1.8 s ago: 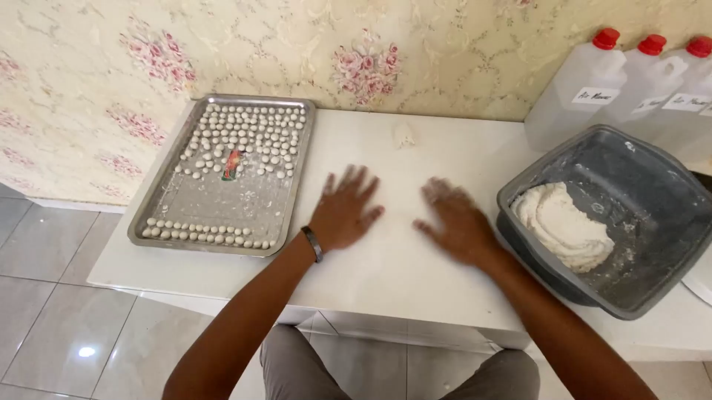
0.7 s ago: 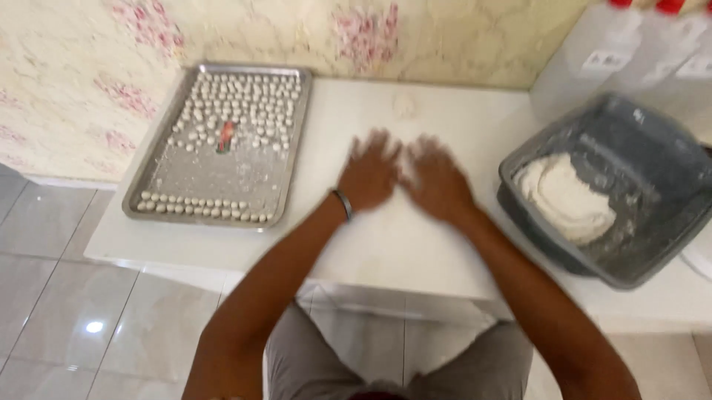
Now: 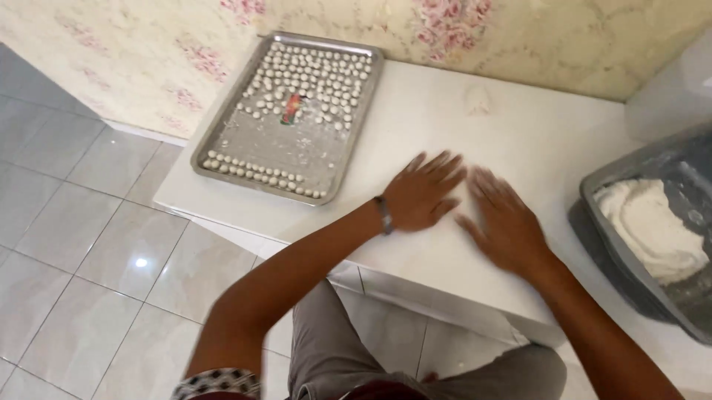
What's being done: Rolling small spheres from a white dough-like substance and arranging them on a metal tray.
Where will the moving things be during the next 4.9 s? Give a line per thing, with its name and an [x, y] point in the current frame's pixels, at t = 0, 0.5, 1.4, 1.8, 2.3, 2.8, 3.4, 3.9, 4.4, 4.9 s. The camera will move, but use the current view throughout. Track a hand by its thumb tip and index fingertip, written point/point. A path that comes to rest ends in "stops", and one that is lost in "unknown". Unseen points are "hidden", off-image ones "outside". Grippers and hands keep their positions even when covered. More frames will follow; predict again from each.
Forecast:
small white dough ball: hidden hidden [500, 237] [471, 223] [314, 178] [311, 187] [310, 188] hidden hidden hidden
left hand: [457, 202]/[469, 169] [454, 173]/[455, 144] [386, 223]/[393, 189] [396, 207]/[403, 190] [295, 178]/[300, 156] [294, 186]/[300, 174] [299, 188]/[301, 176] [295, 185]/[302, 180] [291, 184]/[300, 178] [283, 186]/[296, 183]
right hand: [454, 218]/[469, 180] [451, 203]/[470, 168] [496, 253]/[500, 230] [469, 225]/[471, 217] [315, 181]/[309, 176] [318, 185]/[308, 182] [323, 190]/[306, 186] stops

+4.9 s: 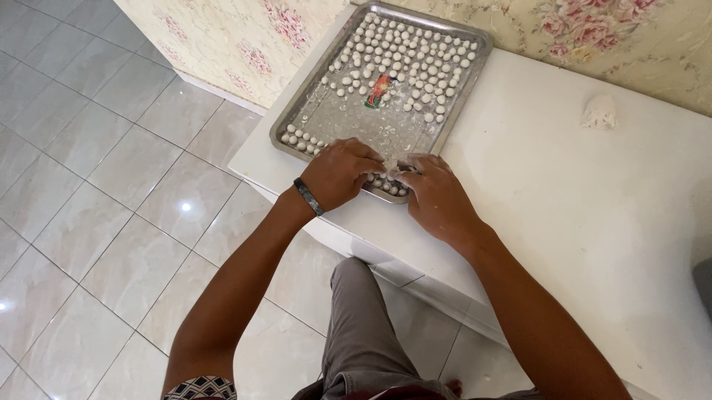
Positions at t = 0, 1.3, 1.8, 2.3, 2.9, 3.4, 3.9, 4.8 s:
small lump of white dough: [600, 112] [610, 113] [617, 110] [623, 110] [625, 119] [630, 120] stops
left hand: [369, 172]/[383, 171] [590, 128]/[606, 112] [590, 121]/[595, 116] [594, 114]/[606, 105] [600, 119]/[608, 110] [544, 168]/[555, 161] [534, 188]/[537, 180] [593, 203]/[597, 153]
right hand: [411, 188]/[396, 176] [605, 128]/[621, 115] [627, 129]/[630, 123] [625, 125]/[629, 119] [638, 133]/[636, 130] [617, 187]/[611, 184] [622, 224]/[617, 217] [574, 202]/[598, 173]

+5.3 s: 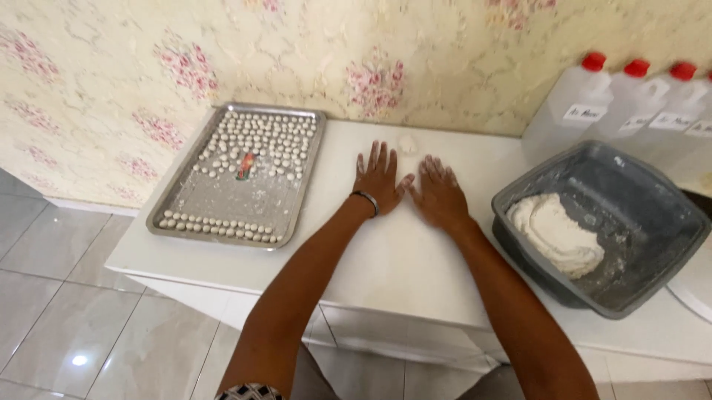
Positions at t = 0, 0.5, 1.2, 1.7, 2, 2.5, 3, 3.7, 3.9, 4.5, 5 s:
left hand: [411, 180]/[394, 154] [402, 190]/[399, 160] [404, 213]/[402, 185] [384, 198]/[381, 175] [390, 215]/[390, 188] [409, 195]/[400, 171] [404, 228]/[403, 198] [408, 228]/[410, 196] [395, 221]/[386, 185] [404, 254]/[396, 192] [417, 224]/[403, 178]
right hand: [408, 184]/[422, 166] [406, 185]/[422, 166] [403, 224]/[415, 197] [422, 215]/[432, 187] [416, 231]/[421, 197] [408, 198]/[418, 179] [404, 246]/[408, 211] [399, 235]/[406, 203] [418, 224]/[429, 190] [410, 272]/[413, 209] [392, 246]/[400, 192]

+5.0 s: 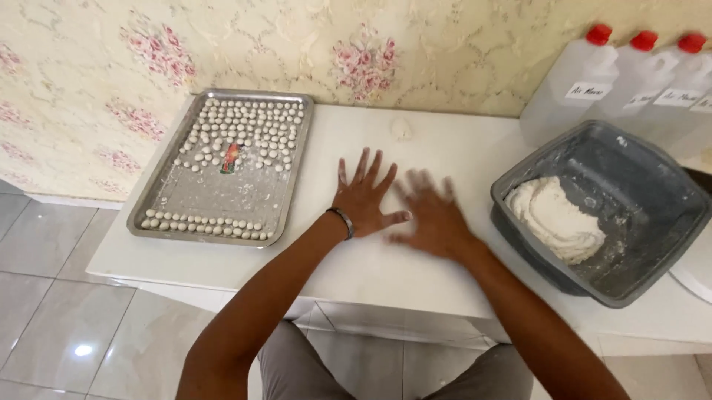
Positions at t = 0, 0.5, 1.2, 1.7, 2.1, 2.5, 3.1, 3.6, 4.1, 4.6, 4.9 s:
small white dough ball: hidden hidden hidden hidden hidden [336, 225] hidden hidden hidden [260, 222] [265, 222]
small white dough ball: hidden hidden hidden hidden hidden [449, 241] hidden hidden [275, 223] [272, 219] [273, 217]
left hand: [412, 217]/[396, 167] [407, 205]/[410, 170] [395, 207]/[399, 169] [390, 237]/[391, 199] [389, 248]/[387, 205] [339, 232]/[337, 199] [265, 213]/[267, 195] [264, 224]/[265, 210] [258, 218]/[263, 214] [247, 207]/[251, 202] [249, 205]/[254, 197]
right hand: [386, 240]/[393, 182] [383, 256]/[394, 199] [376, 234]/[392, 189] [405, 251]/[418, 204] [414, 261]/[434, 212] [442, 244]/[447, 229] [289, 217]/[285, 207] [265, 219]/[261, 213] [274, 214]/[259, 219] stops

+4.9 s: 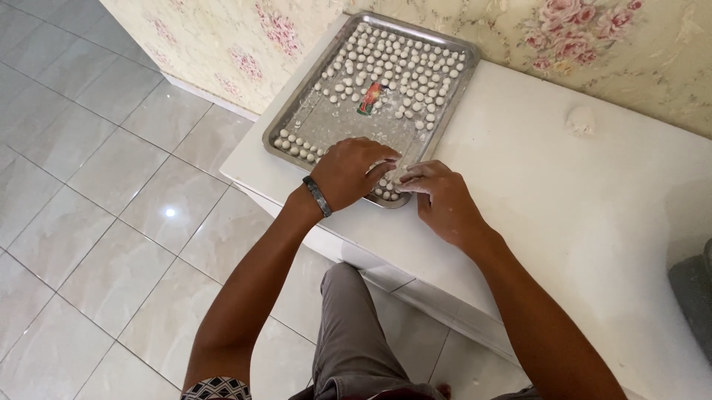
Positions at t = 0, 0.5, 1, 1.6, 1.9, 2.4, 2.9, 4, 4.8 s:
left hand: [390, 166]/[396, 159] [387, 169]/[395, 162] [557, 142]/[558, 119] [583, 130]/[576, 133] [571, 130]/[568, 129] [572, 120]/[579, 115] [579, 119]/[577, 110] [545, 194]/[542, 176] [550, 206]/[557, 168]
right hand: [412, 188]/[399, 184] [430, 179]/[417, 176] [581, 149]/[601, 132] [592, 133]/[596, 129] [599, 138]/[600, 133] [606, 139]/[609, 131] [607, 140]/[613, 130] [591, 206]/[594, 195] [561, 211]/[587, 192]

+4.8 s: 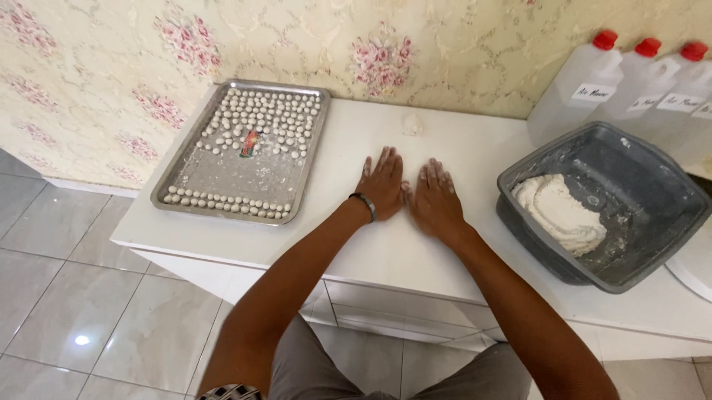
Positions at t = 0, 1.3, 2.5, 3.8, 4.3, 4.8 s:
left hand: [403, 187]/[400, 159] [418, 192]/[416, 162] [404, 200]/[405, 175] [413, 186]/[416, 160] [402, 201]/[406, 173] [417, 169]/[413, 146]
right hand: [407, 187]/[424, 170] [409, 191]/[426, 174] [406, 217]/[418, 183] [399, 183]/[414, 161] [426, 203]/[440, 174] [414, 177]/[428, 155]

